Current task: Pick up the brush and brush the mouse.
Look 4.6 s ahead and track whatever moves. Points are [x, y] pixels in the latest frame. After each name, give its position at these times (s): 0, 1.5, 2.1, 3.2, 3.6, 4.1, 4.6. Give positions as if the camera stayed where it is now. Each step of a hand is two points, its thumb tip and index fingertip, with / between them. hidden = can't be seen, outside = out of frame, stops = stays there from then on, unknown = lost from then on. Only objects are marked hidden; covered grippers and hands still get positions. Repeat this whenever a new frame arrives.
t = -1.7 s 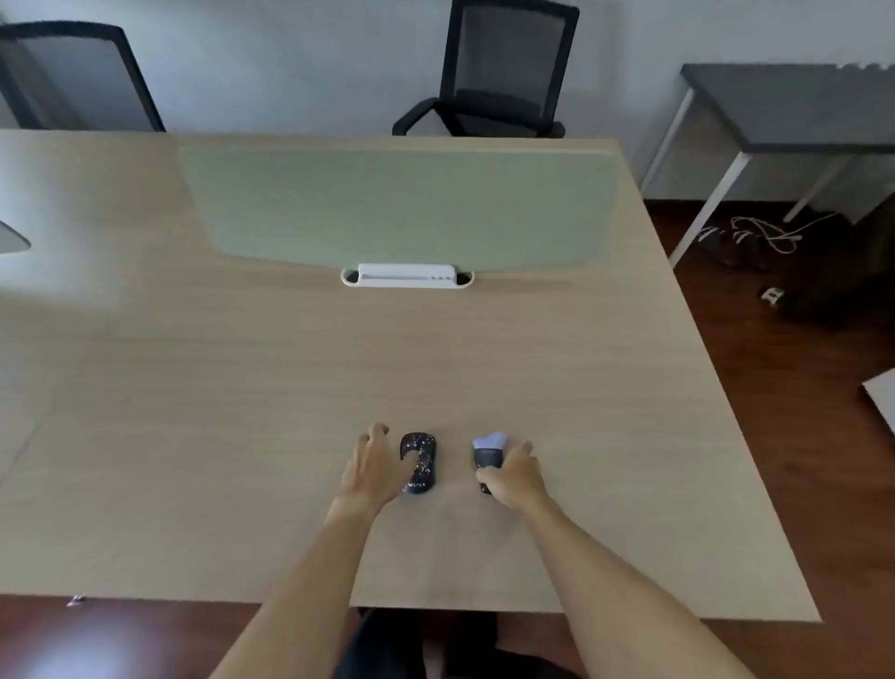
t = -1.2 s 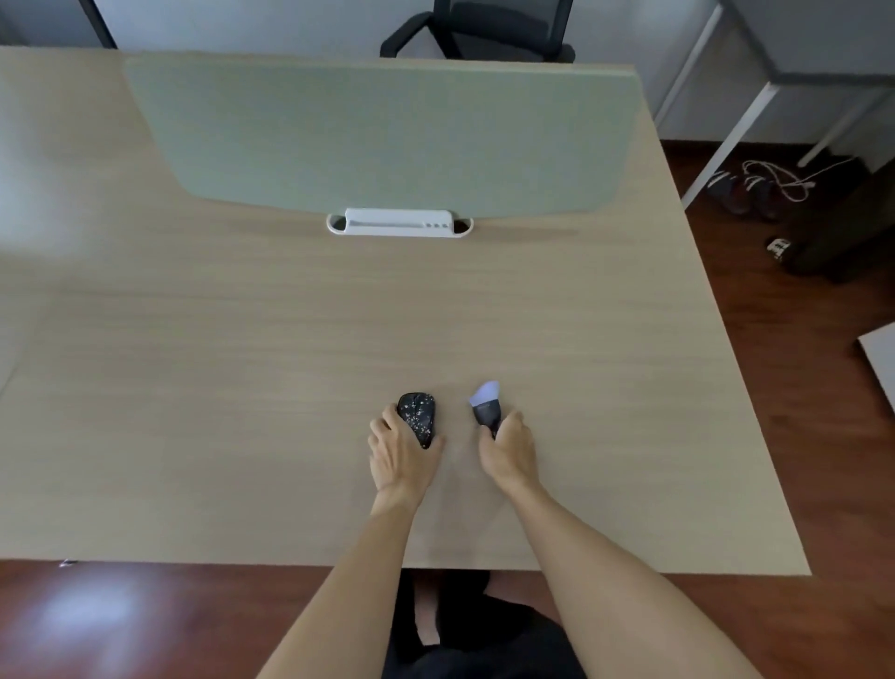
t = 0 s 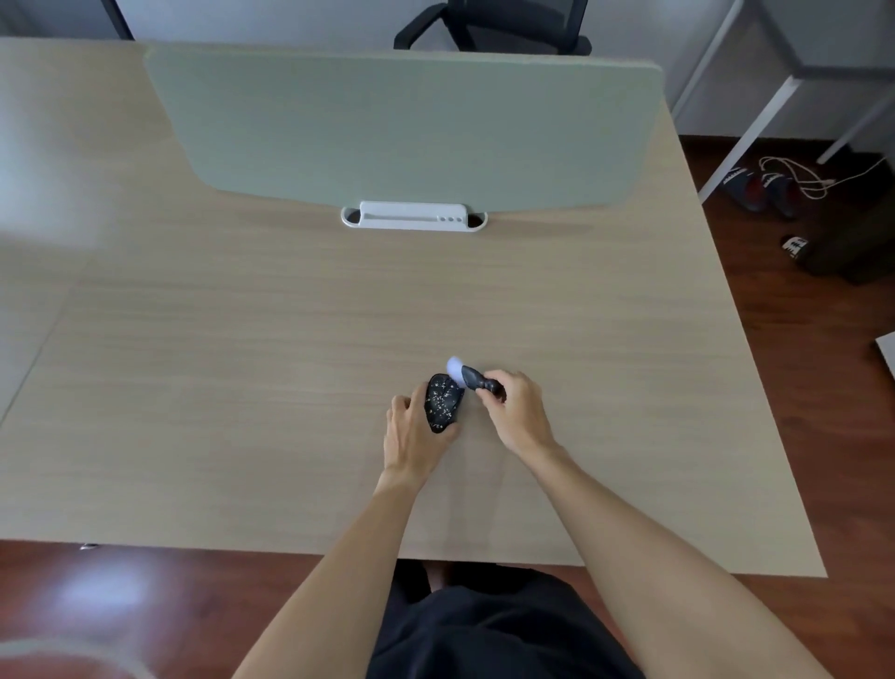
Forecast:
black computer mouse: [443, 402] [429, 400] [429, 401] [433, 394] [433, 389] stops
black-handled brush with lavender bristles: [474, 378] [439, 394] [439, 380] [472, 362] [482, 376] [469, 380] [445, 404]
left hand: [458, 426]/[432, 387] [453, 422]/[417, 409] [453, 423]/[415, 409] [449, 419]/[417, 401] [452, 417]/[418, 395] [447, 417]/[417, 390] [445, 431]/[427, 354]
right hand: [482, 389]/[483, 387] [447, 383]/[447, 387] [446, 373]/[446, 378] [481, 358]/[482, 365] [488, 371]/[489, 376] [479, 384]/[481, 388] [454, 400]/[460, 408]

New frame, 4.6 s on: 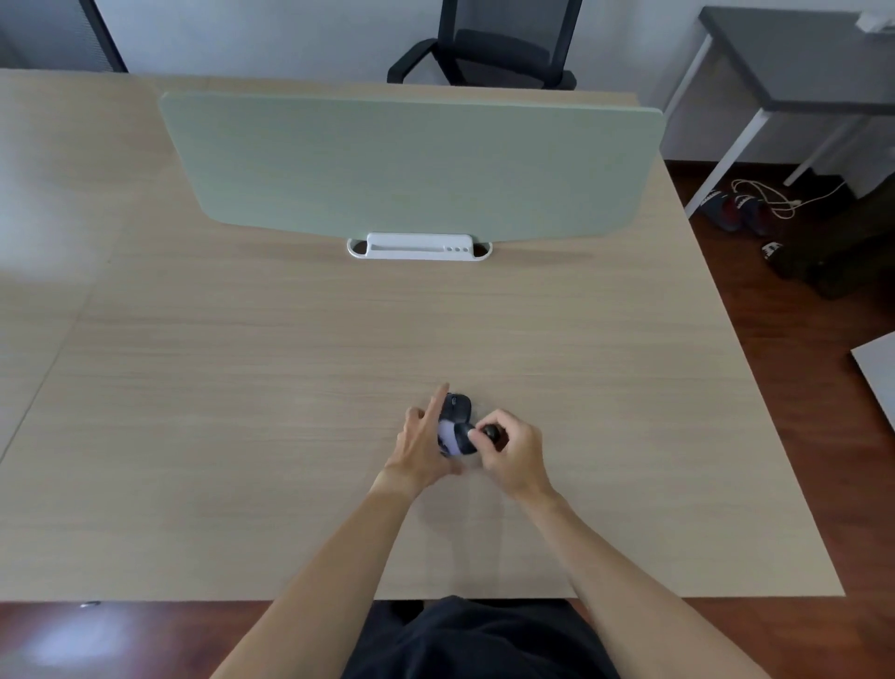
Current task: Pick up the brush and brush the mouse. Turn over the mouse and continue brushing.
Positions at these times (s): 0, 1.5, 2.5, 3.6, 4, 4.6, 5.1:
black computer mouse: [454, 417] [453, 418] [448, 421] [445, 420] [443, 417] [447, 422] [442, 437]
black-handled brush with lavender bristles: [468, 438] [484, 429] [481, 418] [477, 424] [472, 417] [494, 413] [458, 416]
left hand: [467, 465]/[445, 386] [453, 437]/[436, 409] [445, 449]/[424, 410] [440, 450]/[425, 408] [446, 449]/[427, 406] [426, 440]/[438, 397] [420, 417]/[442, 412]
right hand: [477, 433]/[484, 441] [490, 436]/[494, 441] [492, 413]/[494, 420] [488, 421]/[495, 427] [484, 419]/[491, 426] [501, 410]/[506, 421] [468, 407]/[473, 416]

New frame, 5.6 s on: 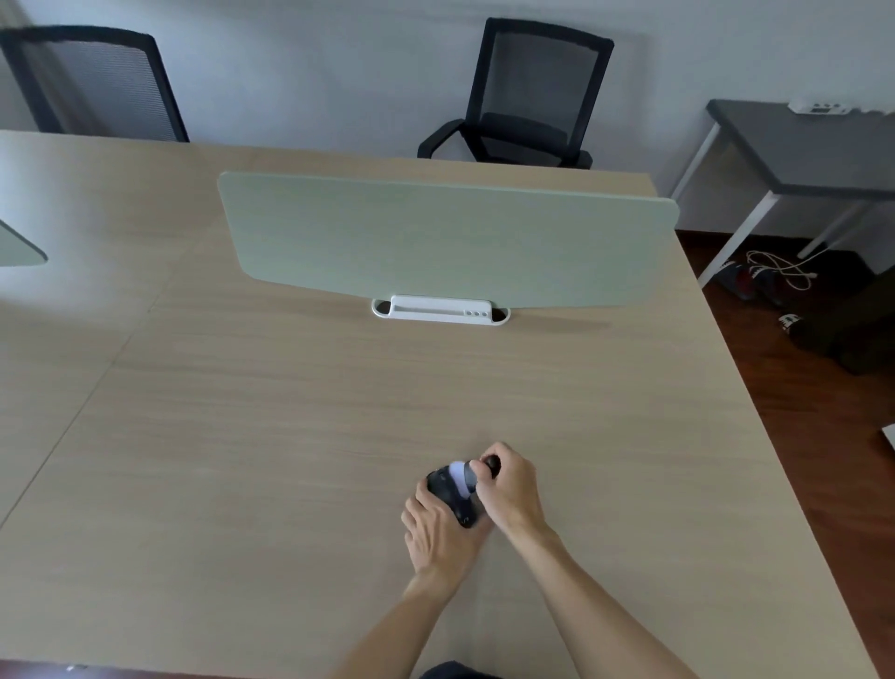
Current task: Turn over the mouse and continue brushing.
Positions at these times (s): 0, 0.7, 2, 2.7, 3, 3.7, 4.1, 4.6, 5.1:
black-handled brush with lavender bristles: [474, 473] [460, 462] [498, 467] [487, 469] [490, 473] [506, 481] [495, 493] [510, 500] [494, 489]
left hand: [497, 511]/[426, 484] [462, 524]/[433, 487] [469, 525]/[436, 465] [473, 518]/[459, 460] [467, 527]/[466, 468] [459, 530]/[456, 455] [453, 523]/[466, 457] [433, 495]/[465, 463] [441, 508]/[444, 459]
right hand: [479, 465]/[484, 474] [462, 444]/[468, 454] [498, 460]/[503, 466] [493, 458]/[499, 466] [498, 464]/[506, 474] [506, 478]/[513, 486] [507, 488]/[508, 497] [510, 495]/[514, 503] [496, 488]/[499, 497]

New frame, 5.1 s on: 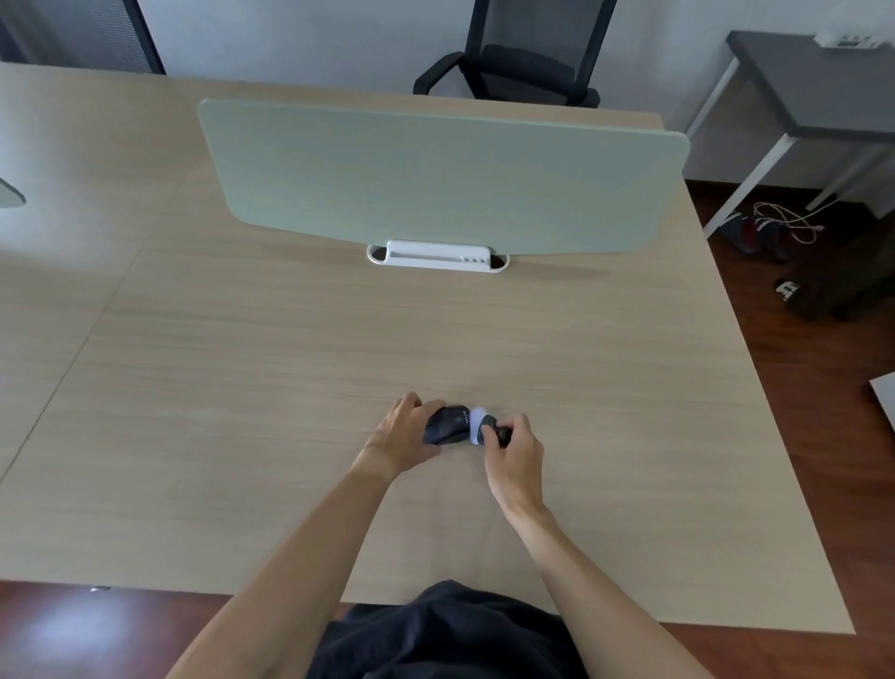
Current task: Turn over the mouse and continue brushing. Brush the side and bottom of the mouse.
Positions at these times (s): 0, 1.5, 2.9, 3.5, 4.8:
black-handled brush with lavender bristles: [489, 430] [470, 416] [460, 449] [481, 433] [478, 436]
left hand: [438, 449]/[441, 403] [441, 457]/[421, 401] [421, 432]/[468, 388] [412, 433]/[434, 405] [412, 433]/[425, 410]
right hand: [491, 429]/[494, 437] [476, 415]/[482, 416] [463, 448]/[475, 452] [484, 441]/[490, 444] [480, 446]/[491, 453]

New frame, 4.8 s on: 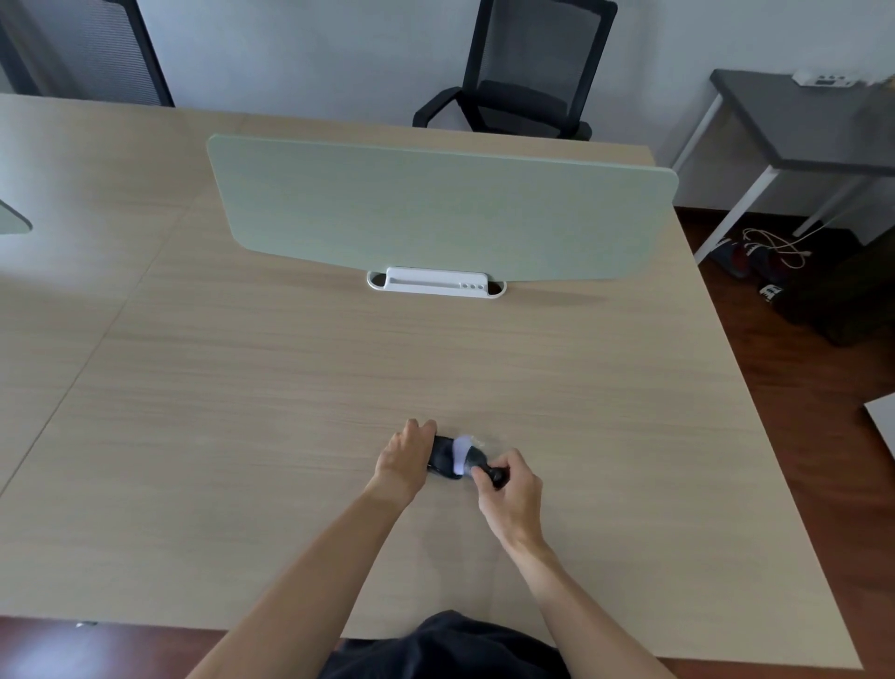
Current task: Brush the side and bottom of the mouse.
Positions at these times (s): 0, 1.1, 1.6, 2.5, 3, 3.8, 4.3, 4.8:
black-handled brush with lavender bristles: [477, 462] [435, 439] [474, 455] [447, 431] [456, 429] [472, 453] [483, 447] [460, 440]
left hand: [411, 459]/[424, 436] [427, 488]/[424, 461] [428, 484]/[420, 443] [425, 483]/[420, 444] [430, 483]/[421, 445] [426, 483]/[419, 446] [430, 482]/[417, 450] [435, 483]/[416, 453]
right hand: [479, 472]/[490, 479] [436, 428]/[444, 434] [483, 462]/[488, 462] [453, 425]/[458, 432] [457, 431]/[467, 430] [483, 457]/[488, 457] [486, 453]/[495, 459] [465, 440]/[469, 443]

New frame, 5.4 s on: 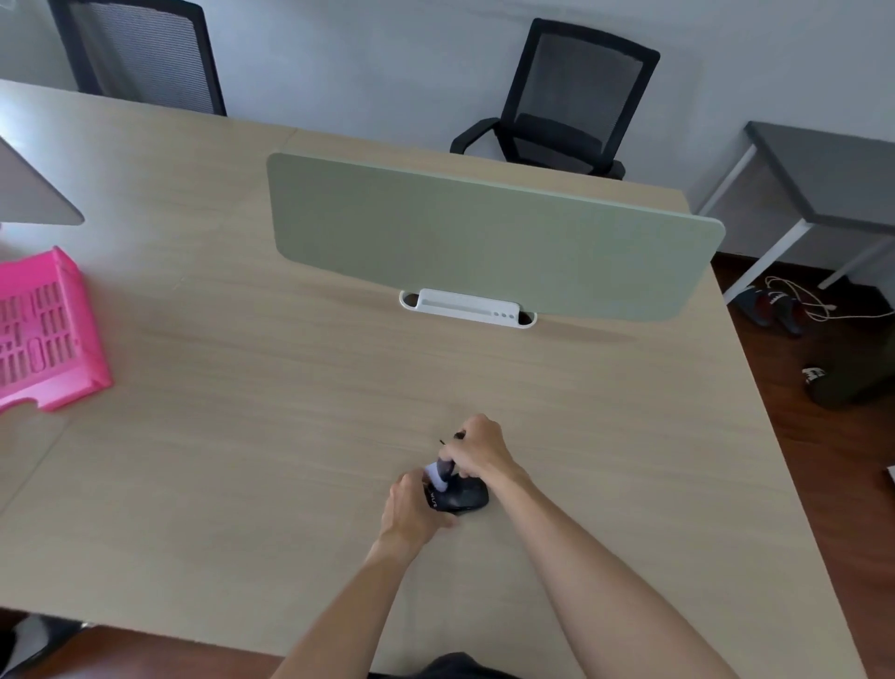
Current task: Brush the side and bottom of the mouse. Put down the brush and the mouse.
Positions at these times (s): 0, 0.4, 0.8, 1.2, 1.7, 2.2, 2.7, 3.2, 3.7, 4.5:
black-handled brush with lavender bristles: [446, 465] [480, 476] [490, 497] [483, 498] [487, 490] [497, 491] [478, 509] [469, 520] [472, 509] [467, 436]
left hand: [458, 527]/[441, 491] [455, 526]/[439, 489] [462, 520]/[439, 492] [465, 511]/[444, 478] [452, 509]/[433, 455] [419, 509]/[454, 460] [426, 483]/[453, 461] [436, 480]/[445, 491] [435, 473]/[457, 476] [476, 515]/[451, 501]
right hand: [459, 466]/[466, 460] [489, 478]/[496, 479] [497, 504]/[506, 507] [488, 510]/[498, 512] [496, 501]/[498, 501] [500, 499]/[507, 504] [491, 520]/[501, 527] [482, 525]/[486, 524] [480, 516]/[489, 519] [478, 440]/[482, 431]

